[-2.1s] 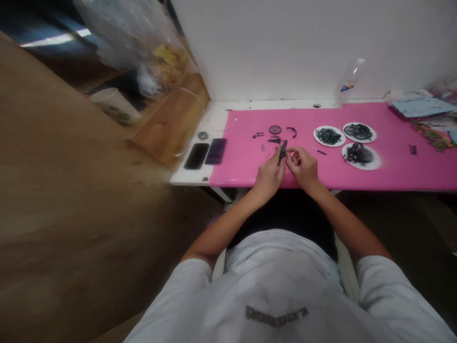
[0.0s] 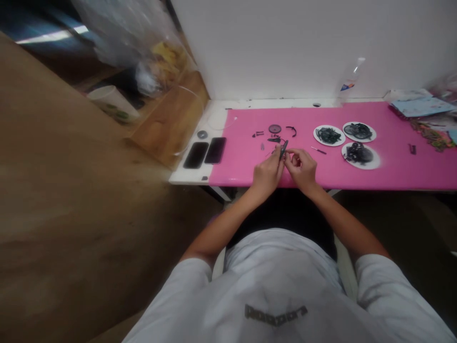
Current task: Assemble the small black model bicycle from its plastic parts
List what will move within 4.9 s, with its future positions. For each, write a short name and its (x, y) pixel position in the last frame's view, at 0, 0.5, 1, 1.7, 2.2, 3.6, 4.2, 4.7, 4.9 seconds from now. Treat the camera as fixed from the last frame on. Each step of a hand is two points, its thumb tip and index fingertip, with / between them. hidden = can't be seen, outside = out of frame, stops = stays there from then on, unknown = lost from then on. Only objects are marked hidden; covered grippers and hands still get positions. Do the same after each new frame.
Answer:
black model bicycle frame with wheel: (283, 150) (285, 150) (284, 150) (283, 150) (283, 150) (284, 150) (284, 149) (271, 144) (271, 141)
left hand: (282, 159)/(279, 144) (284, 161)/(283, 144) (283, 161)/(283, 143) (283, 161)/(282, 144) (283, 160)/(280, 142) (283, 159)/(280, 142) (280, 159)/(280, 143) (269, 142)/(270, 140) (267, 137)/(269, 136)
right hand: (286, 154)/(285, 153) (288, 154)/(286, 153) (287, 154)/(285, 153) (286, 155)/(286, 154) (287, 154)/(286, 153) (284, 157)/(285, 155) (283, 155)/(284, 156) (294, 145)/(293, 145) (292, 145)/(295, 141)

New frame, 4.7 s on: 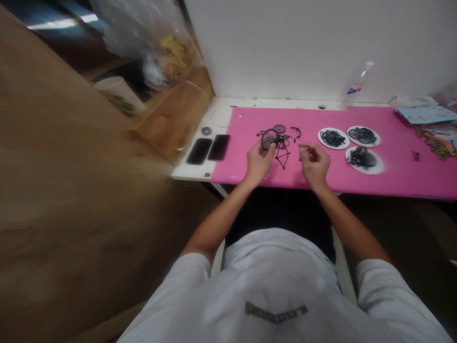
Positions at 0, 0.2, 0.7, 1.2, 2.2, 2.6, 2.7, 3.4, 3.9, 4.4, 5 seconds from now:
black model bicycle frame with wheel: (277, 144) (277, 141) (279, 142) (289, 150) (291, 151) (291, 151) (291, 151) (291, 150) (285, 149) (264, 138) (257, 138)
left hand: (276, 141)/(275, 140) (274, 136)/(275, 136) (281, 143)/(277, 138) (285, 159)/(288, 146) (290, 160)/(287, 146) (290, 160)/(291, 150) (289, 159)/(290, 150) (287, 160)/(287, 149) (282, 155)/(284, 145) (262, 139)/(261, 133) (256, 137)/(254, 132)
right hand: (301, 146)/(299, 146) (298, 146)/(301, 142) (301, 146)/(303, 142) (292, 156)/(290, 154) (296, 155)/(294, 152) (296, 154)/(295, 152) (296, 153)/(295, 152) (296, 152)/(294, 152) (296, 150)/(294, 149) (299, 149)/(296, 147) (296, 155)/(293, 153)

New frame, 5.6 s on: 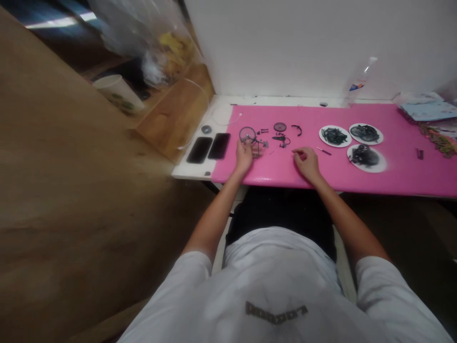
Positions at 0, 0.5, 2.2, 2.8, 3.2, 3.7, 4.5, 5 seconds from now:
black model bicycle frame with wheel: (253, 142) (255, 142) (249, 140) (251, 141) (253, 141) (254, 141) (266, 140) (268, 144)
small black bicycle saddle: hidden hidden hidden (265, 136) (271, 143) (287, 152) (287, 153) (283, 154)
left hand: (250, 136)/(250, 139) (250, 138)/(252, 141) (241, 134)/(248, 142) (244, 134)/(249, 141) (246, 136)/(249, 142) (251, 141)/(249, 144) (278, 150)/(262, 143) (279, 155)/(271, 150)
right hand: (296, 154)/(293, 153) (296, 155)/(292, 153) (260, 141)/(256, 138) (266, 138)/(262, 136) (272, 143)/(268, 143) (286, 153)/(284, 153) (285, 154)/(284, 152) (283, 155)/(280, 152)

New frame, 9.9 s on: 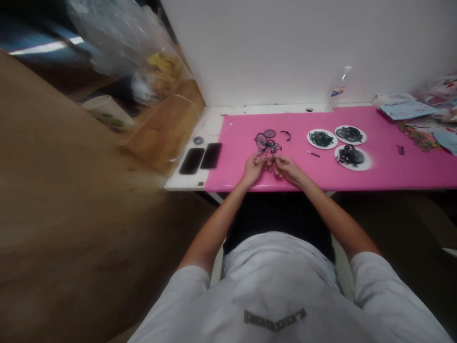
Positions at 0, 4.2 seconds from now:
black model bicycle frame with wheel: (266, 149) (257, 156)
left hand: (267, 155)/(267, 153) (265, 167)/(269, 171)
right hand: (275, 161)/(270, 158) (277, 145)/(270, 136)

